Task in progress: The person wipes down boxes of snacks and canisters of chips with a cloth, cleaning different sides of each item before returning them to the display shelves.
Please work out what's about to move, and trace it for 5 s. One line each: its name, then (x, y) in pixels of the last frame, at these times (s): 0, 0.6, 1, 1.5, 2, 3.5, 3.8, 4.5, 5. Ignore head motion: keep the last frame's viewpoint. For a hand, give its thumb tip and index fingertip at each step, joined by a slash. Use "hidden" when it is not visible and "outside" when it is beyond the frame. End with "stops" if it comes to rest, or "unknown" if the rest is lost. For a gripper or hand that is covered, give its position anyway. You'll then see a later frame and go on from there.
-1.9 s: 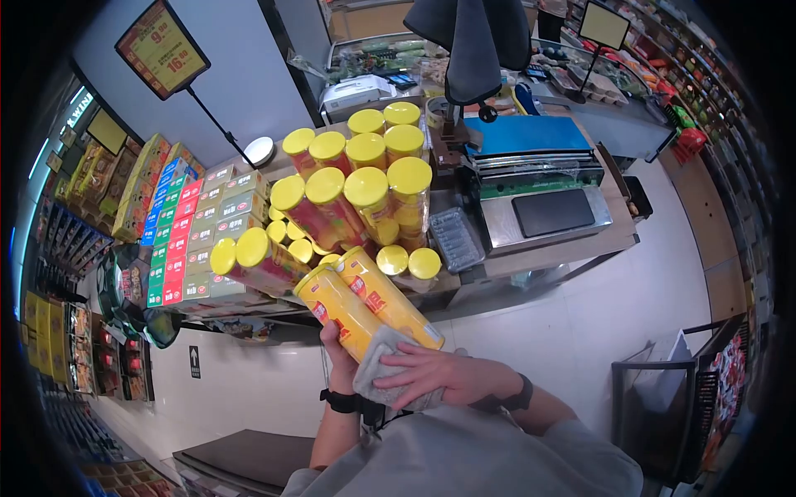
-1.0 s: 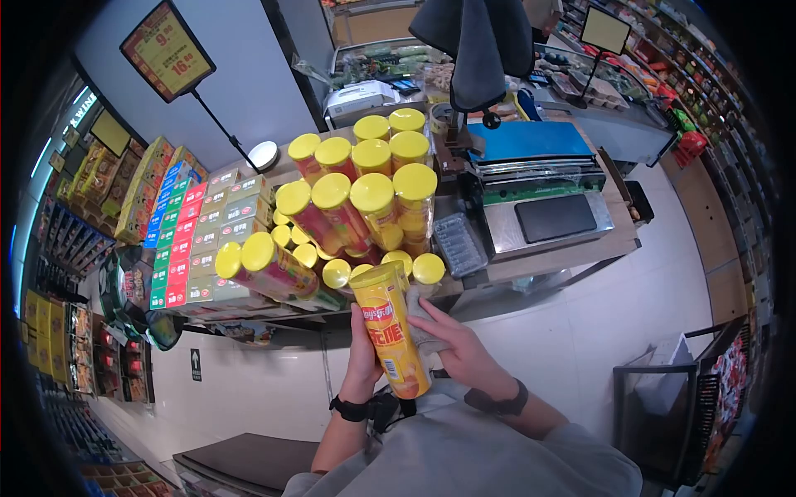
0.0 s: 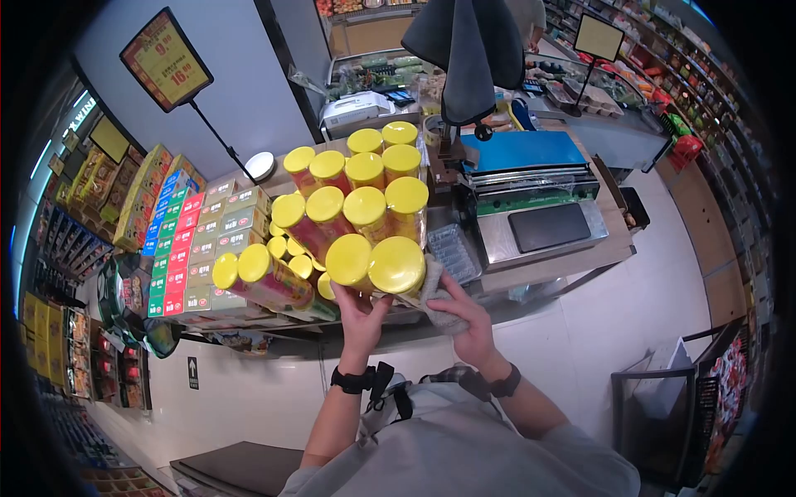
twin pack of yellow chip canisters: (378, 270) (392, 260) (402, 254) (404, 254) (404, 254) hidden hidden hidden hidden
grey cleaning cloth: (439, 298) (449, 282) (456, 275) (467, 277) (416, 366) (142, 415) (125, 405) (91, 352) (94, 302)
left hand: (390, 297)/(348, 265) (389, 282)/(357, 255) (397, 281)/(362, 251) (384, 290)/(349, 265) (370, 373)/(365, 361) (141, 422)/(141, 418) (125, 420)/(127, 420) (90, 357)/(91, 354) (88, 301)/(91, 299)
right hand: (453, 321)/(425, 305) (456, 298)/(437, 280) (463, 296)/(446, 271) (472, 293)/(470, 260) (426, 358)/(412, 351) (142, 417)/(147, 416) (124, 402)/(129, 402) (92, 351)/(94, 350) (94, 301)/(97, 300)

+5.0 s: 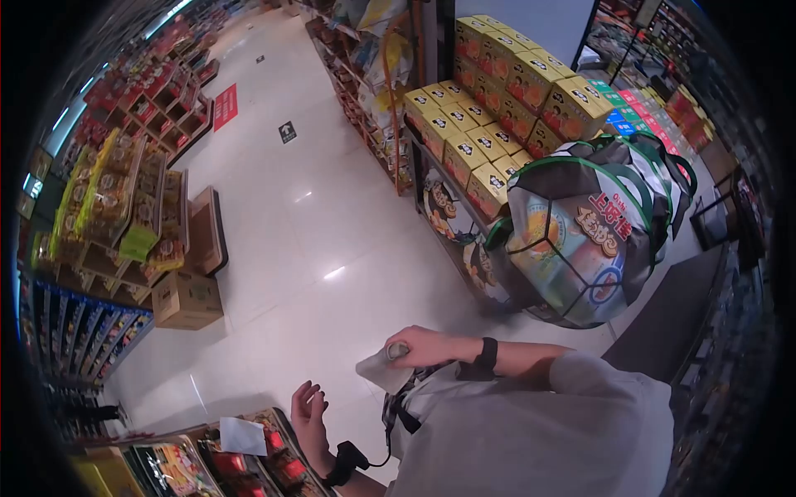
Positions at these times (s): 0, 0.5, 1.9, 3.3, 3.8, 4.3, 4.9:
grey cleaning cloth: (384, 367) (400, 236) (403, 110) (383, 54) (376, 47) (391, 52) (414, 81)
gold snack box: (418, 106) (418, 106) (418, 110) (384, 57) (384, 61) (382, 55) (384, 79)
left hand: (317, 395)/(308, 383) (299, 236)/(302, 231) (410, 102)/(410, 99) (369, 66)/(383, 46) (366, 68)/(381, 47) (365, 59)/(382, 44) (377, 61)/(393, 75)
right hand: (391, 363)/(389, 355) (406, 234)/(409, 235) (394, 113)/(405, 112) (363, 65)/(373, 49) (363, 57)/(373, 43) (382, 62)/(393, 48) (402, 81)/(417, 81)

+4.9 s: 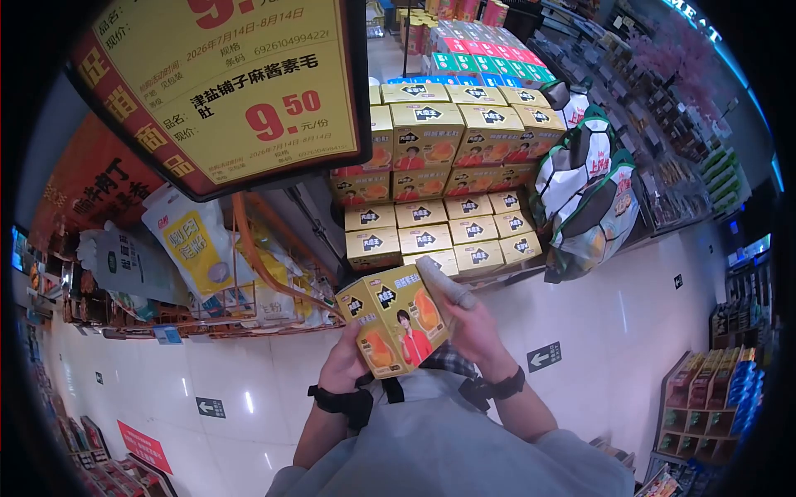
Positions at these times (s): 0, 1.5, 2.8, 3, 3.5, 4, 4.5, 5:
grey cleaning cloth: (445, 285) (385, 321) (402, 296) (373, 324) (381, 317) (398, 310) (429, 294) (433, 287)
gold snack box: (394, 321) (375, 318) (366, 293) (371, 298) (365, 293) (360, 294) (362, 298) (387, 289)
left hand: (355, 318)/(376, 301) (322, 308)/(373, 292) (321, 282)/(374, 272) (317, 288)/(357, 274) (316, 283)/(359, 269) (322, 284)/(369, 273) (335, 292)/(357, 279) (365, 309)/(371, 282)
right hand: (444, 302)/(433, 277) (419, 353)/(371, 319) (415, 323)/(396, 285) (396, 354)/(359, 336) (407, 347)/(371, 329) (413, 344)/(382, 320) (434, 317)/(421, 283) (434, 311)/(423, 277)

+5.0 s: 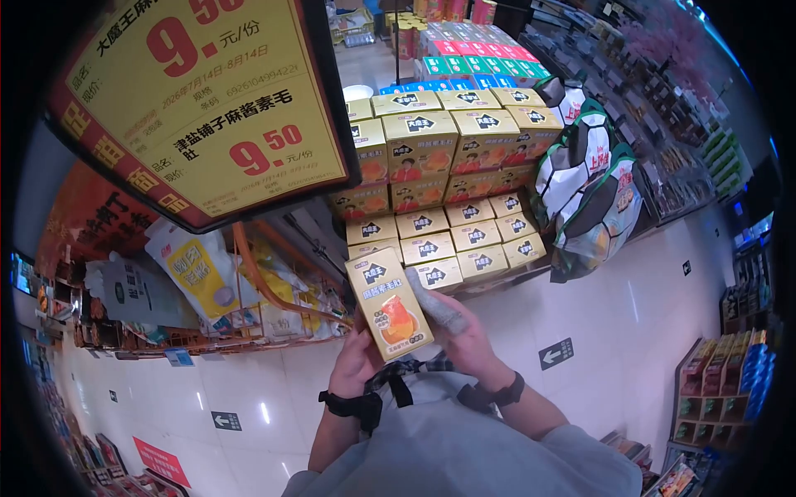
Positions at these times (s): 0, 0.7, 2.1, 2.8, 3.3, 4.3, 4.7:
grey cleaning cloth: (434, 302) (415, 304) (429, 312) (403, 307) (401, 335) (406, 311) (429, 294)
gold snack box: (389, 304) (395, 324) (386, 315) (386, 323) (367, 324) (392, 328) (401, 318)
left hand: (369, 325)/(375, 297) (364, 334)/(375, 305) (310, 316)/(369, 290) (322, 313)/(374, 295) (349, 319)/(378, 307) (361, 334)/(375, 302) (380, 325)/(376, 302)
right hand: (436, 325)/(423, 292) (442, 329)/(404, 303) (449, 335)/(422, 302) (427, 342)/(387, 306) (419, 361)/(383, 339) (439, 344)/(392, 316) (447, 319)/(419, 283)

